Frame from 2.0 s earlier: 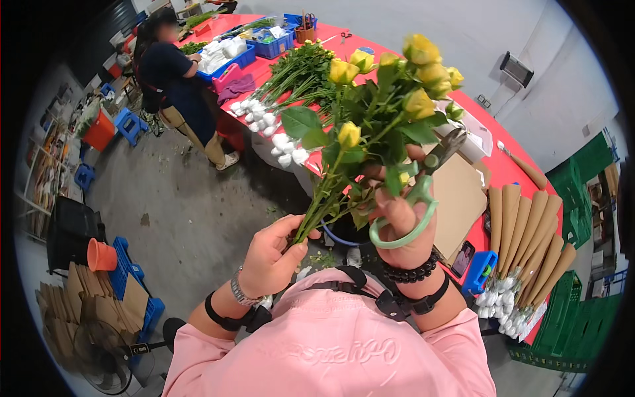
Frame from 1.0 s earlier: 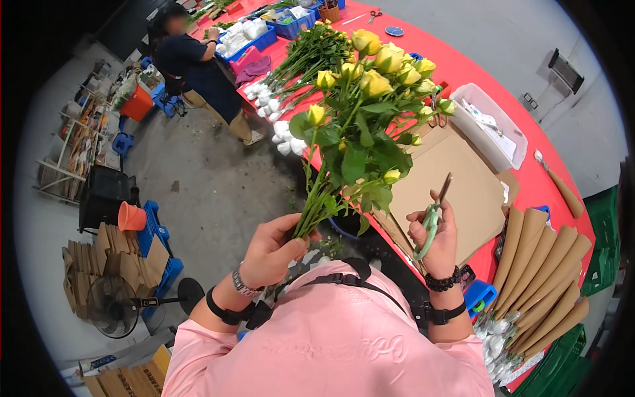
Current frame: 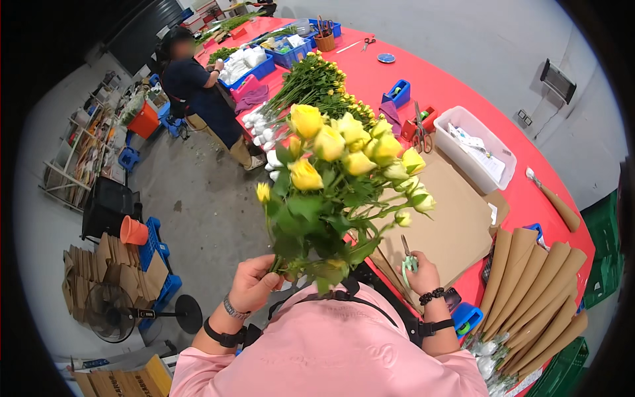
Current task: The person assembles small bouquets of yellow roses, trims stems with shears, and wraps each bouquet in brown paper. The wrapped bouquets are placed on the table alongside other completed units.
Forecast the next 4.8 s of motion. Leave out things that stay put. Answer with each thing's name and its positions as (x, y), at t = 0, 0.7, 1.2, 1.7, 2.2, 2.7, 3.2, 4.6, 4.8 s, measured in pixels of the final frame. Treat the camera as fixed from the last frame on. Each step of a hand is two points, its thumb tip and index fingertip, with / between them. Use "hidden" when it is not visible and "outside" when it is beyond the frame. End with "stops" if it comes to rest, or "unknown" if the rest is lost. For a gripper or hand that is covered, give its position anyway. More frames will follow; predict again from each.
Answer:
bunch of yellow roses: (332, 194) (306, 179) (300, 163) (274, 135) (326, 132) (411, 137) (446, 208) (413, 175) (421, 176)
green-handled shears: (408, 260) (411, 266) (397, 252) (358, 200) (348, 188) (338, 177) stops
left hand: (278, 276)/(288, 262) (274, 259)/(291, 255) (267, 241)/(281, 237) (233, 190)/(248, 193) (264, 179)/(280, 185) (367, 217)/(385, 217) (376, 254)/(382, 255) (384, 253)/(389, 252) (386, 258)/(390, 257)
right hand: (399, 267)/(413, 255) (403, 272)/(416, 261) (393, 254)/(402, 245) (352, 197)/(367, 194) (290, 199)/(297, 188) (367, 221)/(371, 206) (456, 292)/(467, 274) (448, 255)/(458, 243) (458, 255)/(467, 240)

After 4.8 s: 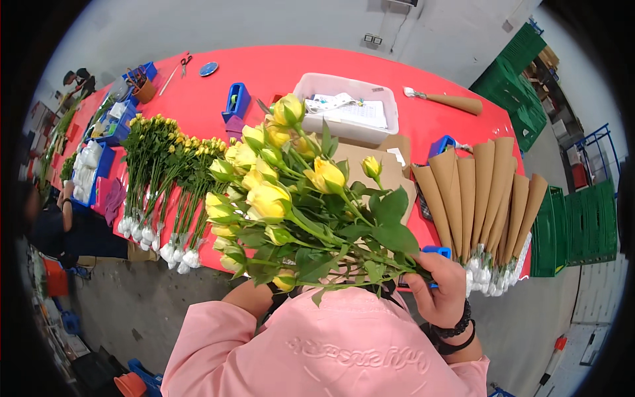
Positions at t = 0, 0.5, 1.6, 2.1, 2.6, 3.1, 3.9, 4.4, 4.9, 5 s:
bunch of yellow roses: (317, 218) (333, 212) (348, 216) (345, 228) (346, 231) (347, 232) (350, 222) (348, 235) (380, 265) (390, 269)
brown paper sheet: (367, 184) (348, 196) (341, 214) (338, 229) (337, 230) (339, 232) (333, 220) (329, 234) (354, 263) (364, 267)
left hand: (330, 270)/(333, 265) (331, 259)/(330, 254) (330, 195)/(324, 187) (328, 234)/(319, 215) (329, 242)/(328, 216) (333, 243)/(330, 224) (340, 221)/(352, 202) (342, 247)/(345, 223) (372, 282)/(372, 254) (383, 287)/(383, 260)
right hand: (410, 275)/(411, 257) (374, 226)/(372, 220) (360, 240)/(372, 217) (355, 238)/(363, 219) (349, 244)/(360, 226) (351, 243)/(363, 233) (365, 228)/(365, 226) (442, 282)/(443, 283) (427, 300)/(424, 304) (415, 298)/(416, 304)

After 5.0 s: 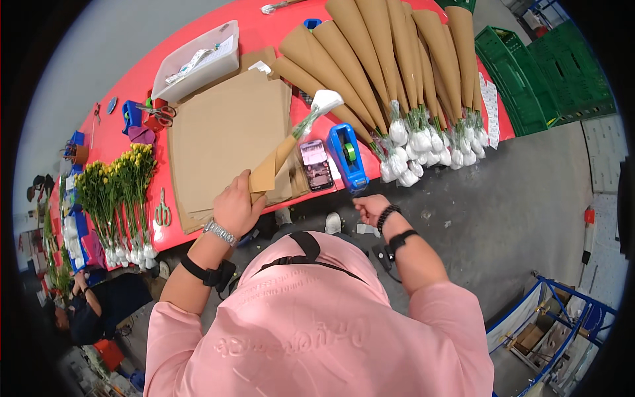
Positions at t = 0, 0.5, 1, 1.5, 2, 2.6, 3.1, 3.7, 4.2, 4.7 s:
bunch of yellow roses: (260, 177) (291, 187) (304, 202) (322, 154) hidden hidden hidden hidden hidden hidden
brown paper sheet: (252, 187) (278, 199) (295, 214) (304, 147) (445, 60) hidden hidden hidden hidden hidden
bunch of yellow roses: hidden hidden hidden hidden (135, 204) (135, 204) (137, 199) (98, 196) (78, 219) (102, 234)
left hand: (262, 199)/(246, 171) (297, 202)/(279, 177) (305, 226)/(300, 202) (300, 219)/(300, 189) (242, 293)/(237, 290) (230, 301)/(231, 304) (145, 213)/(138, 212) (110, 222)/(111, 219) (120, 223)/(127, 213) (161, 234)/(167, 220)
right hand: (353, 199)/(356, 206) (304, 178)/(312, 182) (327, 220)/(331, 200) (378, 196)/(386, 182) (445, 106)/(455, 94) (349, 170)/(349, 160) (343, 250)/(349, 243) (335, 249)/(339, 247) (187, 214)/(169, 191) (206, 242)/(201, 224)

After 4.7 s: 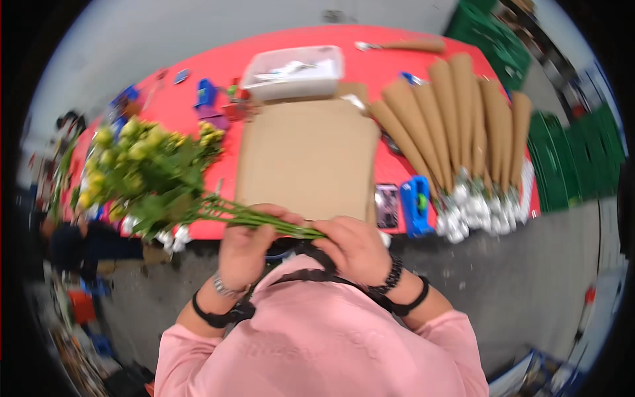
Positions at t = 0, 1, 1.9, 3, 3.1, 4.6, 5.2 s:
bunch of yellow roses: (189, 194) (179, 202) (165, 226) (190, 214) (193, 212) (288, 201) (349, 155)
left hand: (272, 223)/(282, 211) (271, 241)/(277, 226) (262, 260)/(266, 240) (270, 255)/(274, 234) (271, 254)/(276, 234) (349, 246)/(350, 227) (321, 223)/(325, 204)
right hand: (318, 245)/(317, 226) (319, 241)/(314, 239) (298, 261)/(296, 241) (307, 255)/(302, 244) (308, 254)/(302, 243) (360, 243)/(358, 224) (374, 216)/(372, 201)

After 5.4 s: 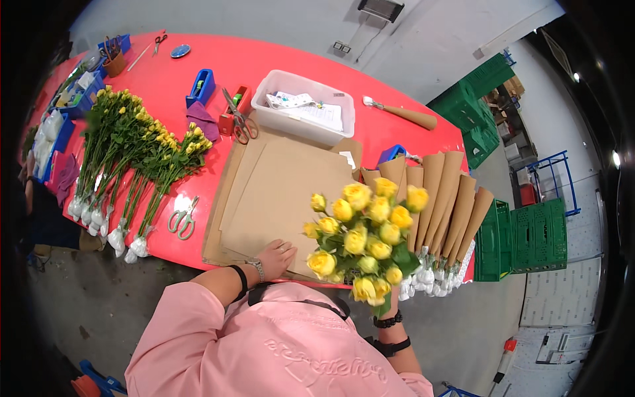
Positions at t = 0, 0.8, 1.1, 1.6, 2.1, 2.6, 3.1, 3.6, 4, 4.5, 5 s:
bunch of yellow roses: (367, 243) (271, 213) (293, 214) (288, 212) (285, 241) (298, 281) (330, 310) (341, 311) (339, 315) (318, 319) (317, 308)
brown paper sheet: (283, 203) (320, 148) (378, 123) (361, 126) (364, 194) (385, 281) (457, 357) (467, 363) (461, 362) (389, 354) (381, 345)
left hand: (287, 267)/(293, 254) (277, 224)/(276, 221) (278, 195)/(273, 195) (295, 224)/(300, 209) (286, 249)/(290, 238) (297, 295)/(292, 281) (334, 326)/(324, 310) (344, 329)/(338, 309) (348, 331)/(340, 315) (321, 330)/(312, 318) (323, 323)/(308, 308)
right hand: (369, 281)/(369, 268) (334, 221)/(333, 216) (314, 235)/(323, 220) (303, 237)/(313, 220) (298, 260)/(306, 249) (311, 295)/(317, 285) (346, 319)/(352, 310) (353, 324)/(359, 317) (352, 326)/(355, 317) (378, 275)/(380, 271) (375, 293)/(377, 290)

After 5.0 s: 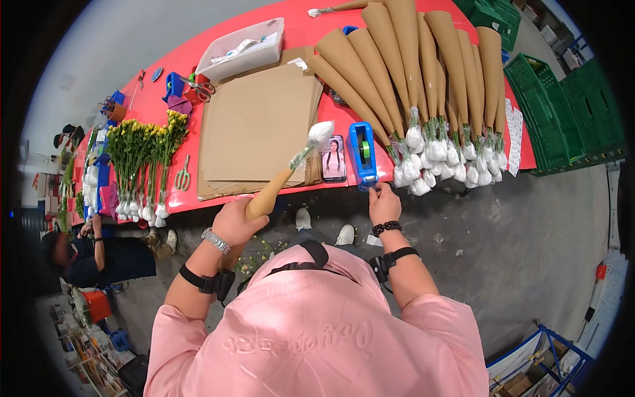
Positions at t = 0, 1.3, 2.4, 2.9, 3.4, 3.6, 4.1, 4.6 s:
bunch of yellow roses: (260, 205) (318, 208) hidden hidden hidden hidden hidden hidden
brown paper sheet: (248, 218) (301, 218) (368, 75) hidden hidden hidden hidden hidden
bunch of yellow roses: (170, 151) (170, 151) (170, 151) (170, 151) (173, 150) (165, 144) (128, 135) (120, 187)
left hand: (265, 221)/(253, 208) (332, 211)/(322, 210) (222, 254)/(217, 255) (176, 200)/(176, 202) (179, 167)/(176, 165) (170, 164)/(167, 162) (162, 155)/(169, 144) (182, 175)/(190, 149)
right hand: (372, 189)/(377, 186) (340, 222)/(345, 211) (388, 149)/(390, 138) (372, 192)/(378, 186) (361, 305)/(367, 305) (365, 306)/(371, 305) (224, 177)/(225, 155) (217, 172)/(206, 155)

